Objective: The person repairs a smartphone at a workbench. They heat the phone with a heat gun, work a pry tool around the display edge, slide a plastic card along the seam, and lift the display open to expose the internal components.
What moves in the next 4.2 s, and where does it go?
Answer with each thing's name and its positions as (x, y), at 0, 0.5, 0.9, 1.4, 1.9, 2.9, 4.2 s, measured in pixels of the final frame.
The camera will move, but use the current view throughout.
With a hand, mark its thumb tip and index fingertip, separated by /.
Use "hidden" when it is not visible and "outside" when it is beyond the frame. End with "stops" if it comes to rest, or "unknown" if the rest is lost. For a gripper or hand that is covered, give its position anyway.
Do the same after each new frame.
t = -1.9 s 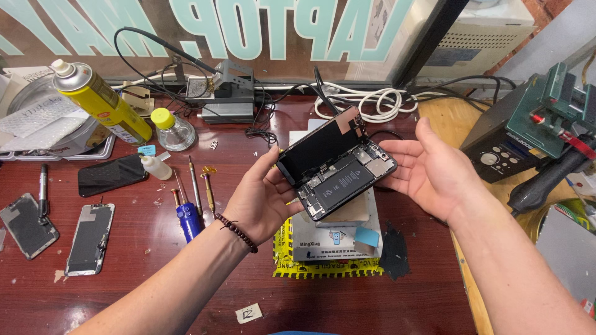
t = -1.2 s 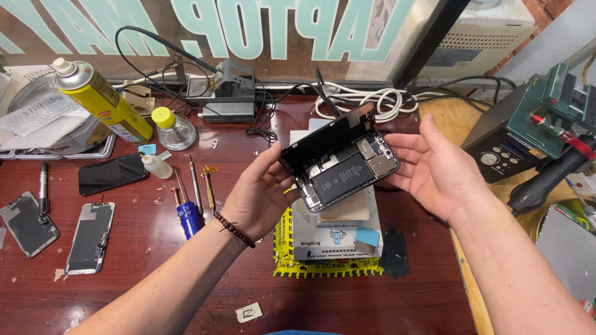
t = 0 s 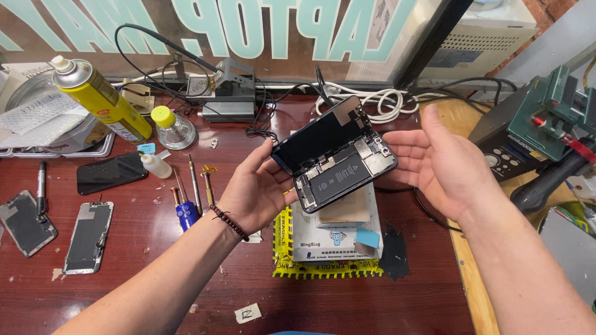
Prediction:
black smartphone: (337, 160) (339, 176) (339, 179) (343, 165) (353, 152) (341, 156) (339, 160)
left hand: (267, 139)/(299, 154) (308, 170)/(311, 163) (327, 217)/(314, 174) (339, 198)/(316, 148) (312, 119)/(335, 133) (316, 127)/(345, 132) (310, 129)/(337, 135)
right hand: (432, 106)/(387, 138) (419, 121)/(374, 143) (407, 130)/(372, 149) (356, 155)/(360, 155) (361, 142)/(345, 127) (364, 143)/(367, 133) (360, 143)/(362, 134)

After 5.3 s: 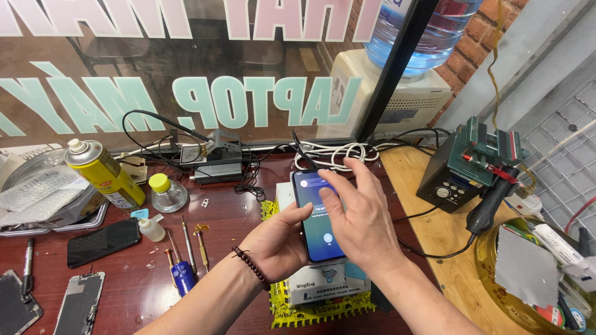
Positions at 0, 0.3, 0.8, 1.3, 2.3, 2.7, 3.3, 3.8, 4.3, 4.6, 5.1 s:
black smartphone: (319, 216) (323, 217) (313, 220) (322, 221) (312, 229) (312, 229) (323, 221) stops
gold precision screwdriver with purple cap: (203, 250) (203, 250) (203, 250) (203, 250) (198, 255) (256, 201) (369, 197) (365, 215) (357, 207) (358, 211) (378, 200)
left hand: (308, 203)/(321, 195) (310, 204)/(323, 198) (313, 207)/(315, 204) (321, 213)/(307, 190) (202, 249)/(188, 246) (261, 209)/(256, 203) (320, 256)/(301, 204) (304, 245)/(298, 201) (302, 243)/(298, 203) (302, 239)/(301, 200) (311, 230)/(300, 199)
right hand: (321, 191)/(324, 171) (322, 198)/(327, 185) (350, 191)/(340, 191) (350, 202)/(343, 207) (325, 210)/(318, 208) (292, 211)/(290, 196) (364, 193)/(360, 191) (357, 211)/(351, 211) (347, 219)/(343, 217) (348, 220)/(346, 216) (367, 198)/(364, 193)

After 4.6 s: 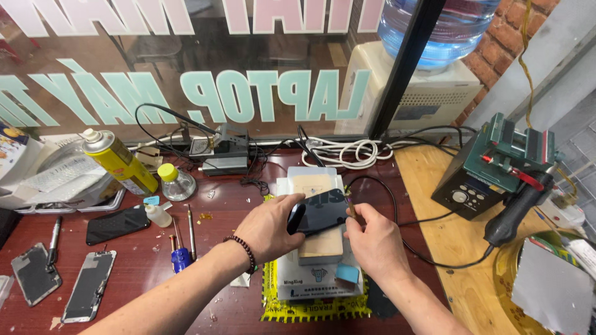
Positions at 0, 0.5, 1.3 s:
gold precision screwdriver with purple cap: (352, 208) (368, 197) (324, 181)
left hand: (299, 233)/(301, 194) (307, 225)/(301, 194) (284, 171)/(302, 190)
right hand: (348, 218)/(348, 214) (368, 196)/(367, 191) (341, 187)/(347, 169)

